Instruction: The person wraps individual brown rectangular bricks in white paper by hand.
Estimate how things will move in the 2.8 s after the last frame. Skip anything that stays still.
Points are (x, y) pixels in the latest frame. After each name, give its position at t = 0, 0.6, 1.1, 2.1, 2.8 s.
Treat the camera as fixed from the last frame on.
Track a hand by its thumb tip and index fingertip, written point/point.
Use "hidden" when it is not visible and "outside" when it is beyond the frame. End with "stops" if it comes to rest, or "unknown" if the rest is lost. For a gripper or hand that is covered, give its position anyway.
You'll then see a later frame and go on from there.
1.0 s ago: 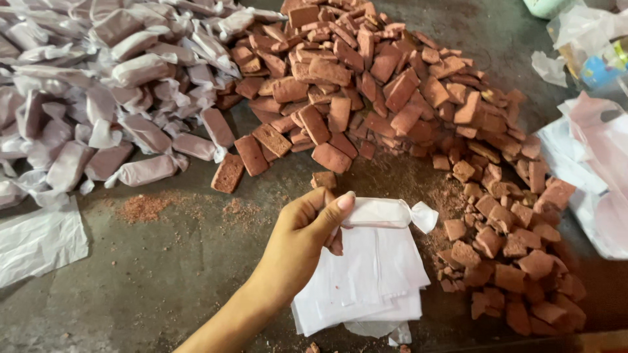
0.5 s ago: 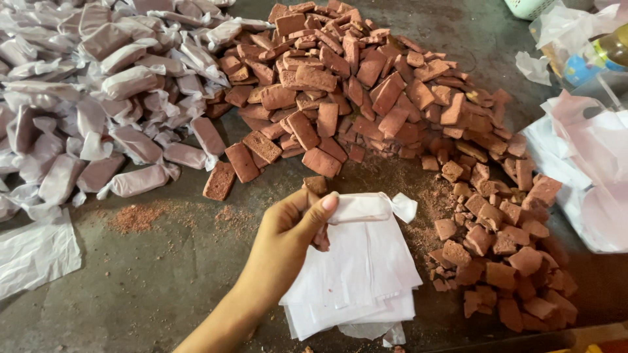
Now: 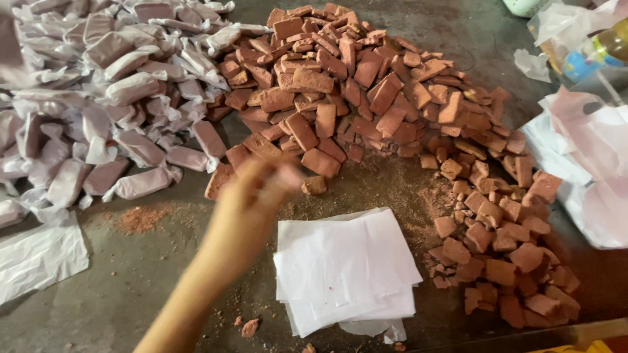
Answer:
white wrapping paper sheet: (339, 259) (339, 274) (330, 261) (324, 239) (351, 243)
brown rectangular brick: (320, 163) (320, 163) (324, 165) (387, 185) (344, 241)
left hand: (295, 174)/(299, 162) (299, 230)/(301, 216) (309, 208)/(295, 215) (315, 212)/(304, 215) (347, 249)/(340, 206)
right hand: (589, 205)/(555, 181) (334, 200)/(317, 197) (341, 187)/(329, 169) (382, 205)/(392, 191) (432, 173)/(402, 149)

